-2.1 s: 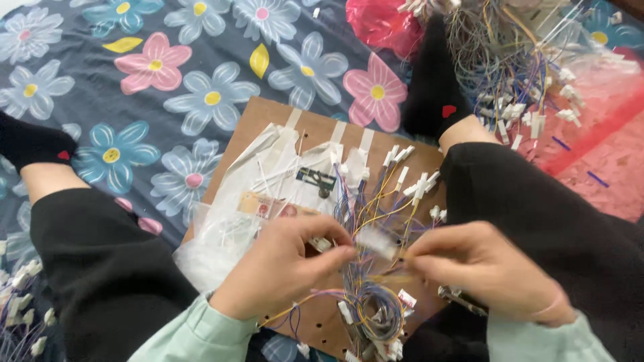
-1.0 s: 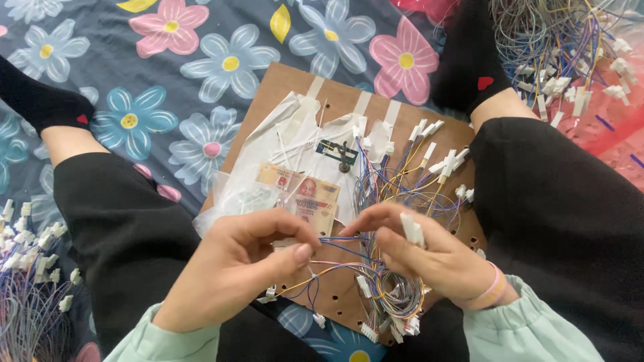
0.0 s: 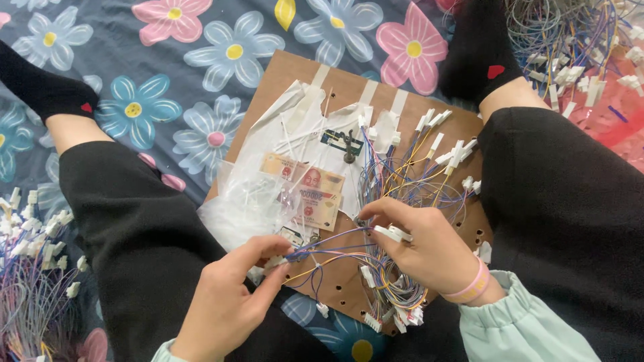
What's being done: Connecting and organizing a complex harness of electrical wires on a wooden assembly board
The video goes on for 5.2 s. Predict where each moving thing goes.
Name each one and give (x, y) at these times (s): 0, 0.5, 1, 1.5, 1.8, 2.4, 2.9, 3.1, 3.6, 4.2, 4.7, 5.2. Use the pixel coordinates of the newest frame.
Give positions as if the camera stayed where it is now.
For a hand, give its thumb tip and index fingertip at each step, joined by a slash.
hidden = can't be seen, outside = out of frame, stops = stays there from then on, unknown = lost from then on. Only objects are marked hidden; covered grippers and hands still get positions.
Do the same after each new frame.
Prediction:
left hand: (284, 274)/(287, 248) (293, 267)/(298, 258) (392, 214)/(379, 206) (363, 160)/(355, 173) (326, 128)/(328, 134) (334, 106)/(336, 114) (336, 171)/(340, 165) (343, 235)/(346, 230) (345, 223)/(354, 216) (352, 229)/(366, 208) (366, 237)/(353, 251) (365, 232)/(355, 252)
right hand: (380, 240)/(365, 219) (382, 225)/(377, 217) (388, 218)/(383, 203) (380, 203)/(374, 205) (382, 188)/(374, 208) (369, 189)/(363, 212) (374, 201)/(366, 216) (377, 206)/(369, 216) (372, 235)/(369, 222) (358, 234)/(351, 249) (366, 241)/(353, 252) (364, 257)/(349, 254)

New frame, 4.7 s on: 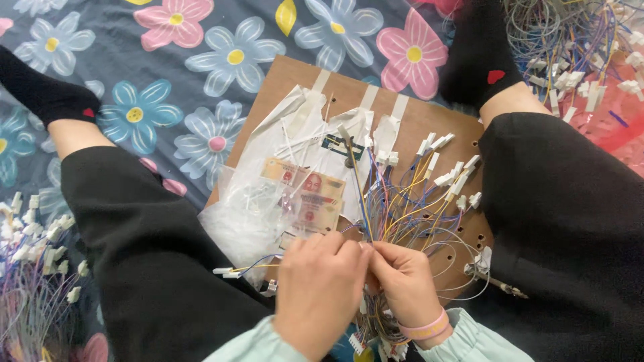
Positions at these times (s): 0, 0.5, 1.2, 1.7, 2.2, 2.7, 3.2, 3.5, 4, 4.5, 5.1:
multicolored wire harness with white connectors: (374, 246) (374, 246) (371, 238) (373, 235) (374, 229) (374, 230) (377, 232) stops
white zip tie: hidden hidden hidden hidden hidden (330, 229) (356, 231) (360, 233) (365, 229) (369, 243) (374, 261)
left hand: (367, 249)/(354, 263) (366, 242)/(355, 262) (363, 257)/(356, 245) (295, 268)/(292, 250) (313, 176)/(297, 171) (334, 239)/(343, 240) (342, 237)/(348, 221) (349, 243)/(355, 229) (348, 250)/(365, 232) (354, 250)/(358, 232) (364, 281)/(369, 262)
right hand: (367, 250)/(354, 261) (365, 266)/(350, 262) (371, 243)/(357, 237) (374, 239)/(363, 233) (375, 237)/(363, 230) (370, 239)/(359, 234) (370, 242)/(364, 243) stops

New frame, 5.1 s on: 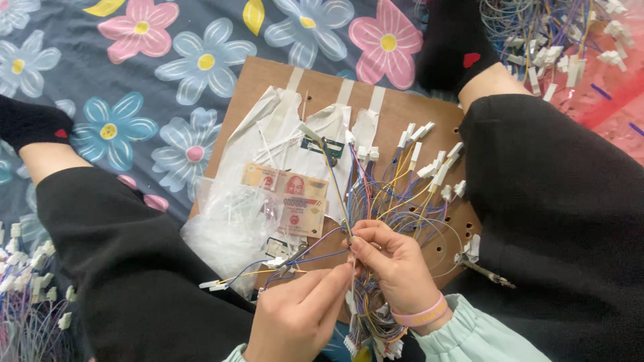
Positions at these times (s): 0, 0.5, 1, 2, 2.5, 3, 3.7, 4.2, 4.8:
multicolored wire harness with white connectors: (362, 235) (368, 233) (365, 235) (363, 238) (363, 239) (364, 240) (367, 235) (373, 236) (376, 235)
white zip tie: (353, 265) (337, 271) (352, 271) (336, 240) (349, 231) (352, 232) (365, 226) hidden hidden
left hand: (344, 286)/(347, 268) (336, 282)/(339, 287) (348, 289)/(349, 307) (320, 251)/(318, 262) (333, 244)/(324, 255) (335, 256)/(346, 246) (360, 229)/(357, 229) (360, 221)/(353, 215) (355, 223)/(350, 219)
right hand: (355, 244)/(348, 248) (357, 246)/(350, 242) (358, 245)/(351, 248) (356, 247)/(349, 248) (357, 246)/(348, 247) (358, 246)/(349, 241) (357, 246)/(351, 241) (357, 248)/(352, 236) (357, 246)/(351, 235)

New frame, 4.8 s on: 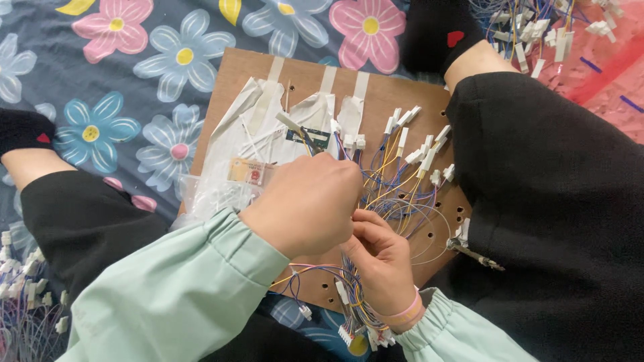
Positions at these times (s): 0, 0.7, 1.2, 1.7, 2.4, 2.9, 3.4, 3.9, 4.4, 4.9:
multicolored wire harness with white connectors: (360, 227) (359, 226) (362, 224) (369, 222) (379, 224) (376, 225) (370, 223) stops
left hand: (334, 217)/(330, 213) (336, 218)/(335, 210) (339, 218)/(347, 201) (343, 208)/(340, 200) (353, 214)/(348, 209) (356, 217)/(356, 200) (356, 208)/(351, 203) (355, 212)/(358, 196) (358, 216)/(365, 197) (361, 216)/(371, 196)

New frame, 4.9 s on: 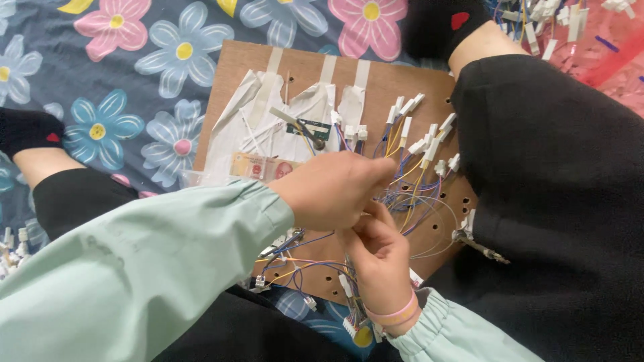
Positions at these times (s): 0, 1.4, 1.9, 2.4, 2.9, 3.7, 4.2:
multicolored wire harness with white connectors: (367, 213) (348, 217) stops
left hand: (360, 207)/(370, 186) (351, 176)/(351, 178) (361, 180)/(357, 170) (374, 171)/(359, 171) (357, 166)/(349, 172) (361, 169)/(350, 171) (342, 193)/(336, 196)

